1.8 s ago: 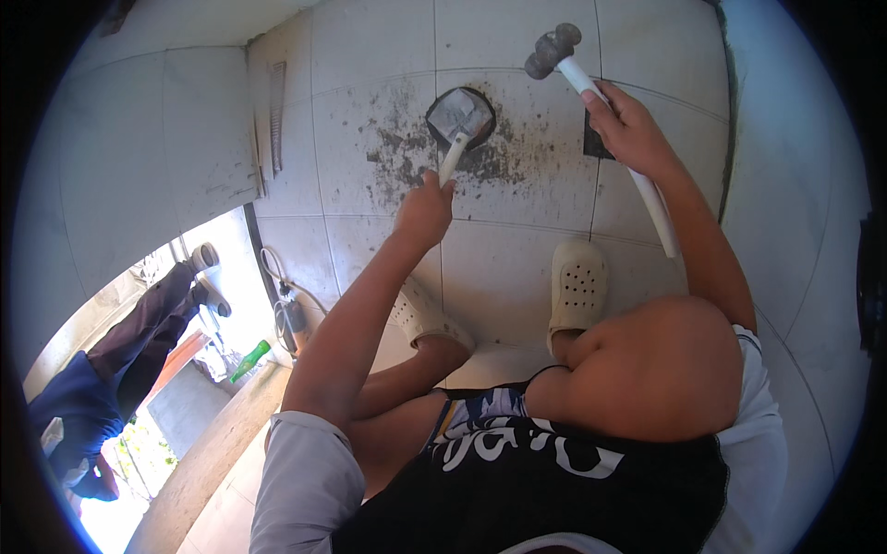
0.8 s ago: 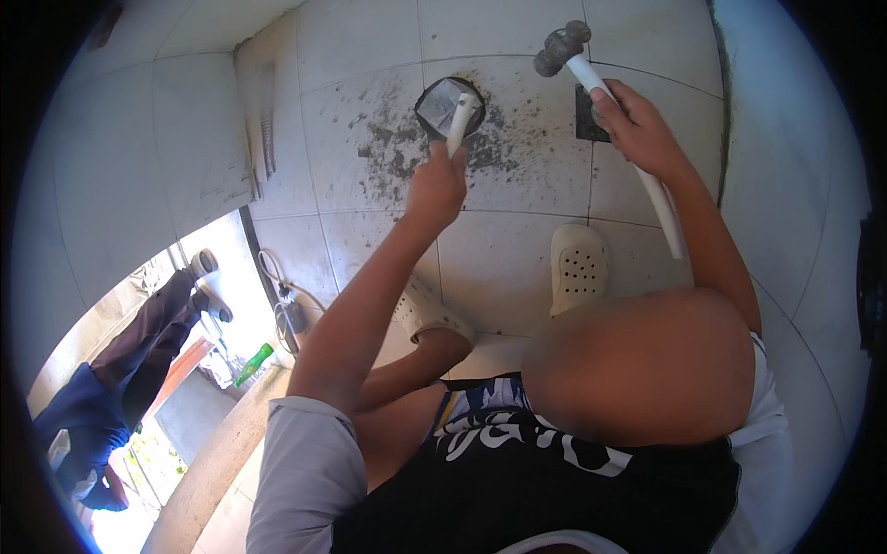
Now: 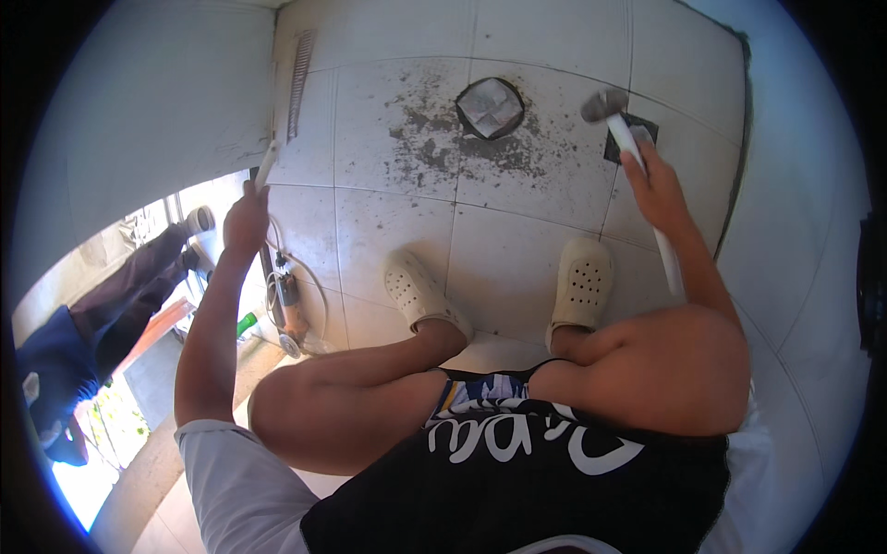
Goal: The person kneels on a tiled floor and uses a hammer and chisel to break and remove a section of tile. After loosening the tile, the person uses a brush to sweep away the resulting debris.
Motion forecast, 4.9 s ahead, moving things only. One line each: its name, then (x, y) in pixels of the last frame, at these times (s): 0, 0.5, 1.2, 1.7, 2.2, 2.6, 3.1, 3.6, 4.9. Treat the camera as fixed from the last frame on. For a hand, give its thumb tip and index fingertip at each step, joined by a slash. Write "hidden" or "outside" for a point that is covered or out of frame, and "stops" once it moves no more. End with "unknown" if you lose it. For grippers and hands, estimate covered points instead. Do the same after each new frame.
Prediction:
hammer with white handle: (635, 155) (649, 244) (606, 247) stops
white pipe-handled chisel: (262, 173) (409, 198) (513, 176) (473, 157) (472, 176) (457, 153) (476, 162) (419, 128) (435, 112)
left hand: (265, 189)/(255, 195) (401, 218)/(399, 210) (494, 216)/(500, 201) (444, 178)/(456, 184) (453, 202)/(455, 192) (444, 179)/(442, 176) (457, 183)/(463, 188) (409, 164)/(401, 155) (418, 129)/(407, 124)
right hand: (626, 155)/(627, 147) (656, 249)/(660, 234) (511, 162)/(513, 170) (466, 149)/(472, 153) (469, 161)/(467, 169) (452, 139)/(452, 147) (475, 150)/(471, 160) (415, 123)/(412, 128) (432, 95)/(422, 108)

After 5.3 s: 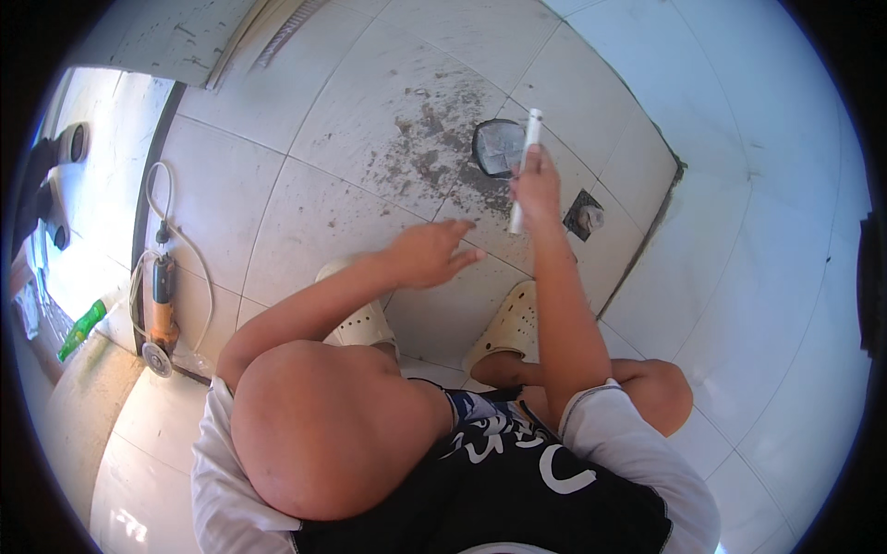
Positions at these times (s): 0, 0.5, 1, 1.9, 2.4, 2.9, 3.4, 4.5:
white pipe-handled chisel: (525, 170) (514, 162) (487, 195) (513, 161) (492, 178) (506, 188) (515, 198) (525, 211)
left hand: (480, 257)/(468, 231) (466, 265)/(452, 254) (450, 263)/(436, 256) (456, 268)/(442, 258) (467, 269)/(453, 256) (451, 255)/(434, 244) (442, 255)/(424, 245) (438, 254)/(422, 243)
right hand: (528, 147)/(516, 152) (516, 139)/(519, 149) (492, 167)/(491, 175) (516, 133)/(511, 146) (494, 151)/(485, 164) (497, 171)/(502, 184) (505, 182)/(515, 192) (524, 201)/(521, 213)

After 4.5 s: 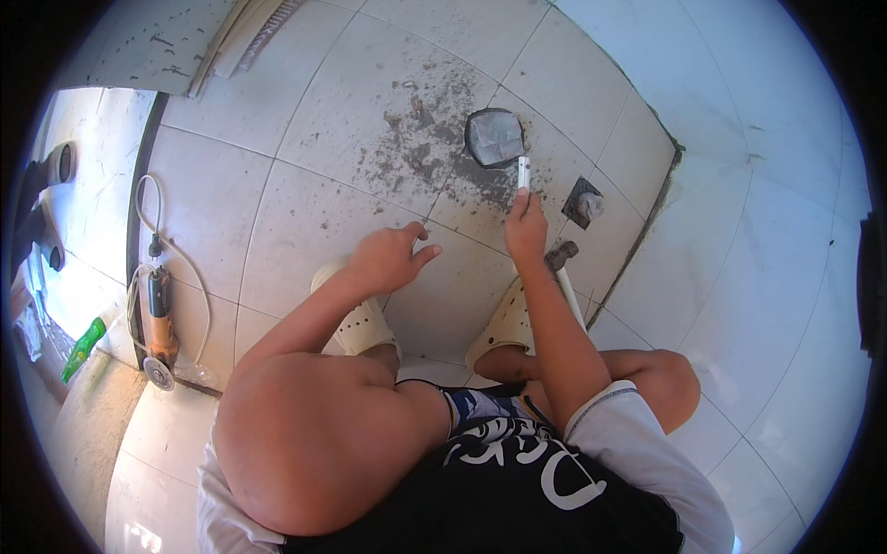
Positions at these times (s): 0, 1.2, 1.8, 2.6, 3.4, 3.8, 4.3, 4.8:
white pipe-handled chisel: (523, 201) (502, 218) (481, 216) (466, 156) (477, 158) (504, 187) (522, 170) (522, 190)
left hand: (435, 250)/(418, 240) (435, 248)/(415, 237) (431, 244)/(411, 232) (418, 237)/(398, 225) (447, 249)/(428, 237) (443, 252)/(424, 241) (440, 250)/(419, 238) (428, 245)/(406, 235)
right hand: (521, 191)/(519, 203) (508, 197)/(497, 209) (478, 206)/(477, 216) (458, 141)/(457, 151) (468, 129)/(464, 144) (498, 156)/(496, 169) (507, 137)/(515, 157) (507, 178)/(520, 191)

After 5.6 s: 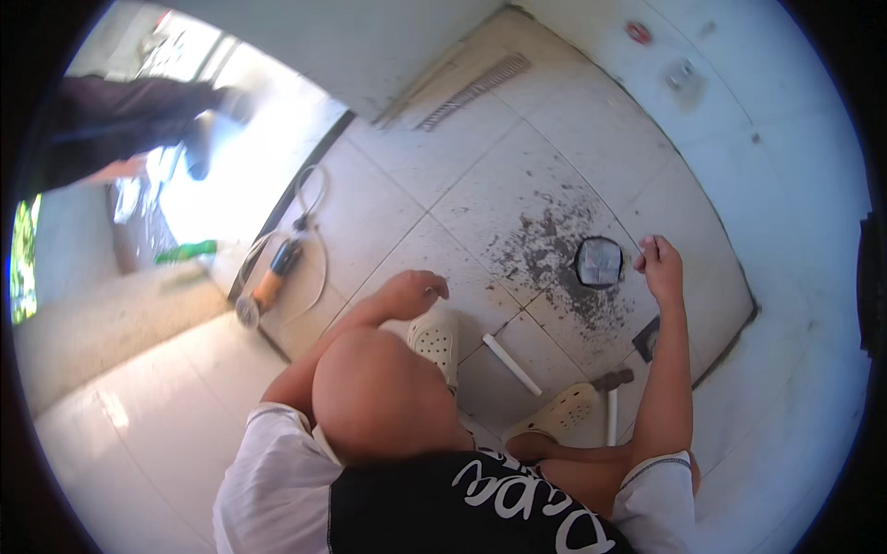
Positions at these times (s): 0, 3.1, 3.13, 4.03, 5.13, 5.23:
yellow-handled paintbrush: hidden hidden hidden (306, 199) outside outside
left hand: (429, 288)/(446, 287) (85, 465)/(88, 465) (83, 461)/(85, 461) (83, 374)/(88, 381) outside outside
right hand: (640, 241)/(641, 249) (357, 21)/(347, 10) (360, 22)/(353, 11) (298, 233)/(337, 209) outside outside

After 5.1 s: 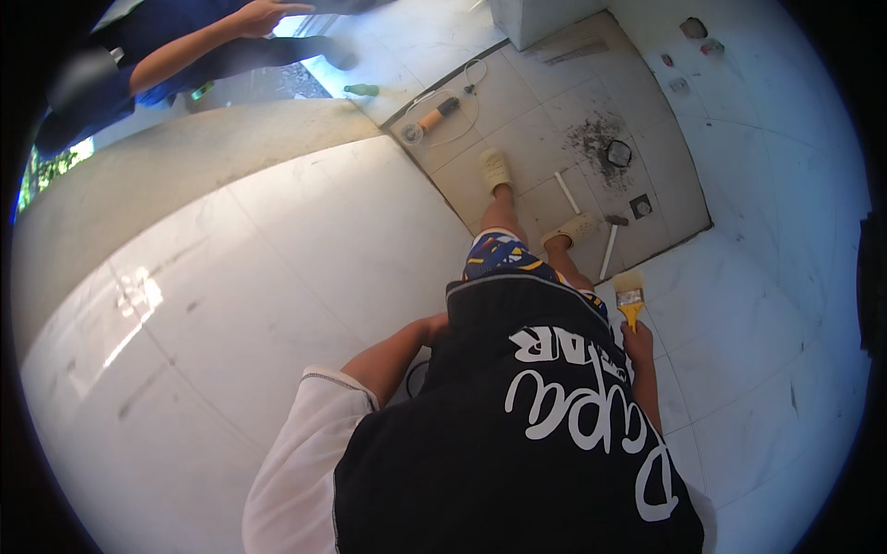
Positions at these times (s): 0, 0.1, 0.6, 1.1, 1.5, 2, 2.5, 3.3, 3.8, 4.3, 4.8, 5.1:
yellow-handled paintbrush: (631, 306) (630, 297) (633, 314) (633, 293) (634, 301) (750, 319) (815, 372) (673, 282) (644, 283) (630, 304) (616, 190) (548, 131)
left hand: (466, 305)/(472, 323) (467, 310)/(478, 327) (470, 305)/(472, 315) (468, 407)/(468, 396) (480, 400)/(481, 388) (499, 382)/(500, 369) (475, 388)/(474, 374) (499, 387)/(499, 360) (495, 405)/(489, 389) (477, 385)/(470, 378) (478, 165)/(469, 169) (484, 167)/(451, 155)
right hand: (623, 326)/(626, 334) (623, 319)/(626, 325) (623, 331)/(625, 337) (622, 305)/(621, 311) (623, 313)/(622, 317) (741, 323)/(739, 323) (798, 326)/(797, 315) (659, 296)/(656, 304) (637, 298)/(635, 299) (630, 325)/(633, 328) (607, 206)/(608, 214) (534, 142)/(537, 136)

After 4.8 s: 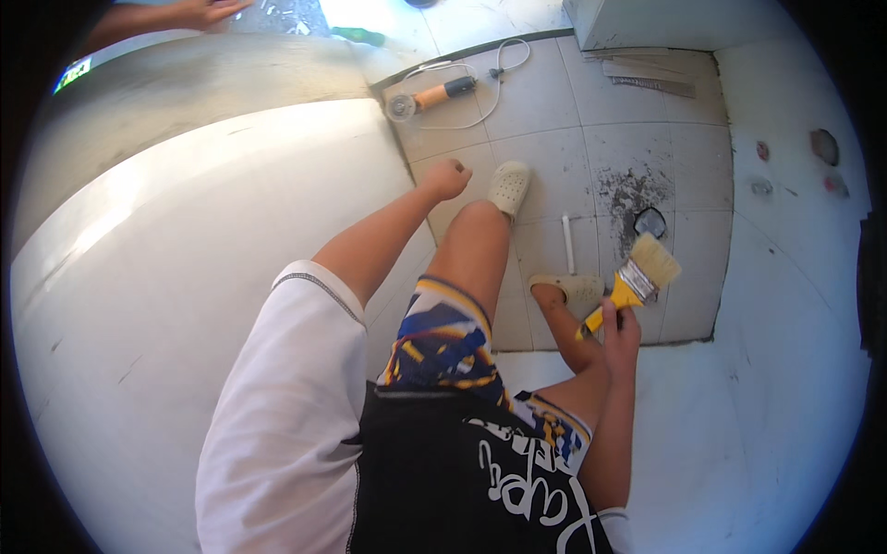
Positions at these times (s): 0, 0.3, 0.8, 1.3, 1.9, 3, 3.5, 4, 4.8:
yellow-handled paintbrush: (631, 285) (577, 163) (462, 151) (470, 149) (536, 119) (631, 194) (681, 206) (651, 212) (643, 243)
left hand: (470, 173)/(458, 172) (485, 170)/(451, 143) (480, 171)/(469, 152) (484, 178)/(462, 153) (476, 178)/(443, 150) (495, 163)/(478, 164) (543, 212)/(537, 204) stops
right hand: (608, 303)/(606, 307) (553, 170)/(561, 163) (465, 152)/(457, 141) (478, 146)/(471, 134) (525, 111)/(525, 99) (619, 210)/(620, 212) (670, 214)/(671, 215) (643, 232)/(652, 228) (636, 265)/(645, 259)

